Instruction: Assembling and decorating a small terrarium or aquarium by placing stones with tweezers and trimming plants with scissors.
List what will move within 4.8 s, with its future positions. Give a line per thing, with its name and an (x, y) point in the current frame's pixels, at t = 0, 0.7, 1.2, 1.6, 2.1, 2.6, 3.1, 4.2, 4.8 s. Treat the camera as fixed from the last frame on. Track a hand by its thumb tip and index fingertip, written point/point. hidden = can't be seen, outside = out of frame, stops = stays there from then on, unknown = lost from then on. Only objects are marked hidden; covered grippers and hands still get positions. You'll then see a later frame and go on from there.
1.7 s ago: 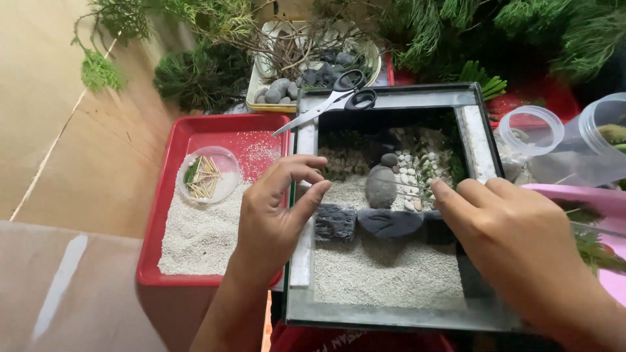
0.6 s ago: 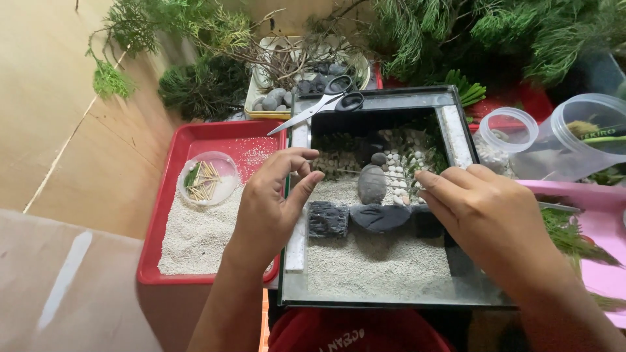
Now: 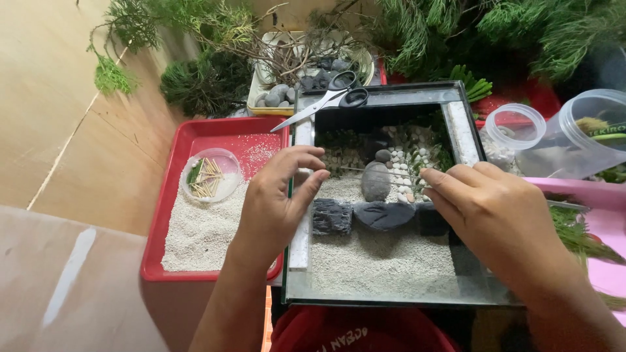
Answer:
long metal tweezers: (393, 176) (413, 121) (394, 77) (384, 72) (337, 39) stops
black-handled scissors: (328, 100) (328, 100) (328, 100) (328, 100) (311, 107) (313, 110) (278, 61) (186, 34) (187, 40)
leafy conifer branch: (135, 23) (135, 23) (135, 23) (135, 23) (135, 23) (152, 18) (142, 16) outside outside
left hand: (324, 175)/(324, 171) (309, 167)/(306, 171) (256, 137)/(253, 131) (231, 131)/(227, 126) (156, 93)/(152, 86) (109, 7)/(116, 3) outside/(124, 2) outside/(135, 4) outside
right hand: (431, 191)/(428, 175) (456, 165)/(453, 138) (416, 99)/(425, 101) (399, 94)/(410, 69) (363, 102)/(320, 84) (362, 102)/(324, 85) (315, 75)/(315, 58) (212, 60)/(211, 46) (208, 65)/(209, 51)

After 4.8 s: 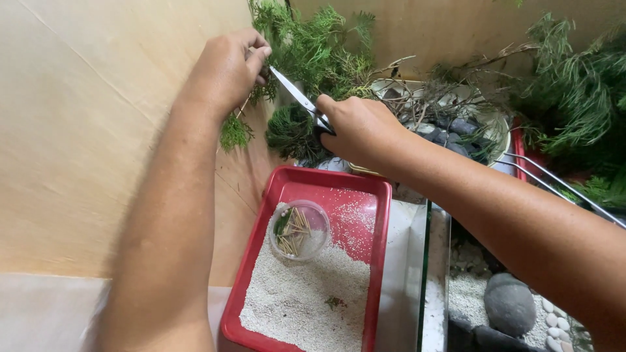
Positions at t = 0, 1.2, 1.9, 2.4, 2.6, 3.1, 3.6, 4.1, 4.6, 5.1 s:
black-handled scissors: (312, 109) (314, 106) (320, 98) (321, 93) (323, 92) (322, 88) (318, 85) (321, 96) (434, 168) (436, 212)
leafy conifer branch: (272, 59) (273, 58) (277, 47) (276, 43) (276, 41) (277, 43) (282, 43) (276, 49) (274, 85) (274, 85)
left hand: (267, 52)/(272, 61) (269, 53)/(273, 64) (264, 42)/(275, 43) (266, 42)/(270, 37) (264, 41)/(272, 39) (268, 42)/(278, 41) (280, 47)/(278, 48) (265, 35)/(269, 43) (283, 42)/(285, 40) (367, 170)/(367, 172)
right hand: (327, 134)/(330, 118) (328, 130)/(329, 115) (338, 126)/(335, 108) (338, 119)/(343, 102) (341, 118)/(346, 104) (340, 114)/(347, 103) (344, 112)/(345, 103) (361, 117)/(354, 118) (499, 170)/(468, 162) (494, 207)/(468, 197)

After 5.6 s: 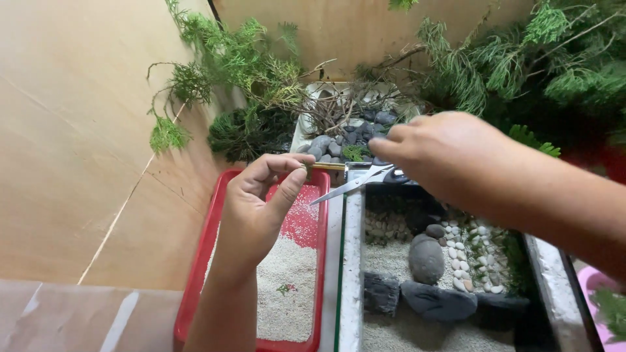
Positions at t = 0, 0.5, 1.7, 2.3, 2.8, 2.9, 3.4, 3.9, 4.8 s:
long metal tweezers: hidden (502, 191) (555, 250) (547, 294) (519, 277) (520, 278) (516, 279) (519, 281) (523, 286)
tiny green sprig: (307, 168) hidden hidden hidden (413, 272) (414, 272) (414, 270) stops
left hand: (300, 173)/(303, 173) (363, 246)/(365, 246) (393, 257)/(398, 256) (405, 267)/(408, 259) (408, 270)/(409, 266) stops
right hand: (420, 162)/(383, 150) (529, 229)/(529, 204) (590, 260)/(584, 230) (592, 290)/(566, 257) (559, 265)/(544, 246) (554, 264)/(540, 247) (548, 262)/(536, 248) (548, 264)/(536, 249) (548, 264)/(539, 252)

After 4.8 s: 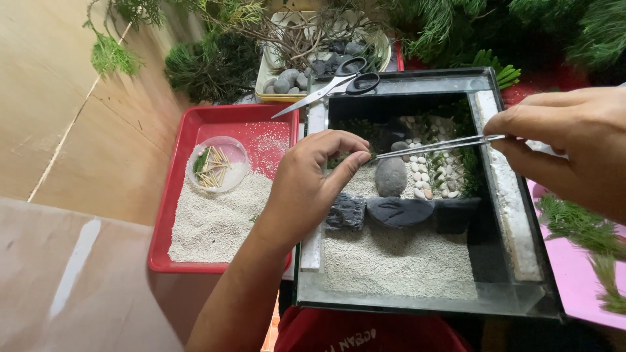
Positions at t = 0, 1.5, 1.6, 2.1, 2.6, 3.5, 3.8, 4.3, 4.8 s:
long metal tweezers: (466, 142) (455, 123) (455, 123) (452, 122) (452, 121) (447, 126) stops
left hand: (367, 155)/(370, 156) (354, 144)/(361, 137) (355, 144)/(362, 137) (358, 146)/(363, 139) stops
right hand: (494, 141)/(487, 133) (441, 143)/(433, 144) (440, 144)/(432, 144) (439, 145)/(430, 144) (436, 145)/(429, 144) (435, 149)/(423, 148) stops

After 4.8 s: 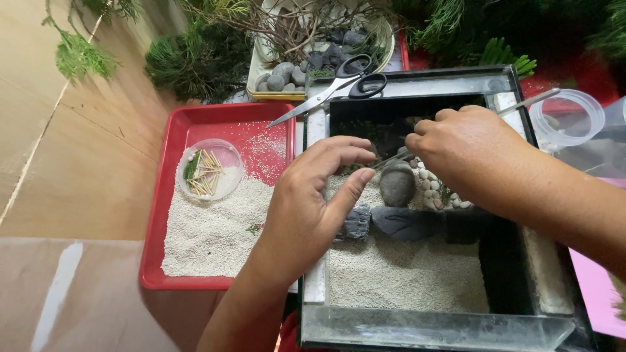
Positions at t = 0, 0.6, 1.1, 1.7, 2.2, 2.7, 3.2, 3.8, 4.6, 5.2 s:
long metal tweezers: (457, 131) (478, 122) (481, 134) (469, 138) (484, 138) (471, 141) (468, 140) (470, 142) (480, 140) (457, 161)
right hand: (442, 157)/(428, 155) (455, 147)/(448, 150) (465, 159)/(448, 159) (453, 162)/(442, 162) (463, 161)/(456, 167) (453, 167)/(441, 165) (452, 165)/(439, 164) (449, 168)/(439, 166) (468, 164)/(452, 169) (504, 178)/(501, 186)

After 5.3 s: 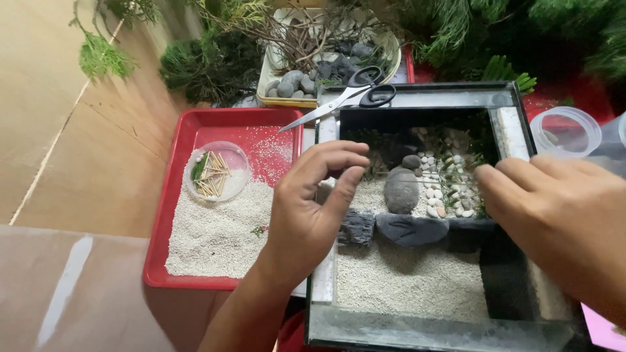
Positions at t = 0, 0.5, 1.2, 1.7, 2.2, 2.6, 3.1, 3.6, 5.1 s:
long metal tweezers: (465, 182) (449, 178) (438, 88) (366, 18) stops
black-handled scissors: (346, 96) (346, 96) (346, 96) (346, 96) (331, 100) (328, 95) (316, 60) (268, 2) (225, 25)
leafy conifer branch: (125, 18) (125, 18) (125, 18) (125, 18) (125, 18) outside outside outside outside
left hand: (358, 171)/(366, 168) (184, 170)/(190, 166) (214, 177)/(218, 173) (211, 147)/(219, 144) (152, 53)/(157, 53) outside outside (187, 17)/outside outside
right hand: (498, 197)/(497, 196) (494, 188)/(494, 168) (463, 116)/(484, 122) (426, 104)/(379, 77) (400, 104)/(348, 82) (392, 102)/(352, 85) (364, 78)/(361, 70) (316, 33)/(310, 7) (249, 56)/(246, 33)

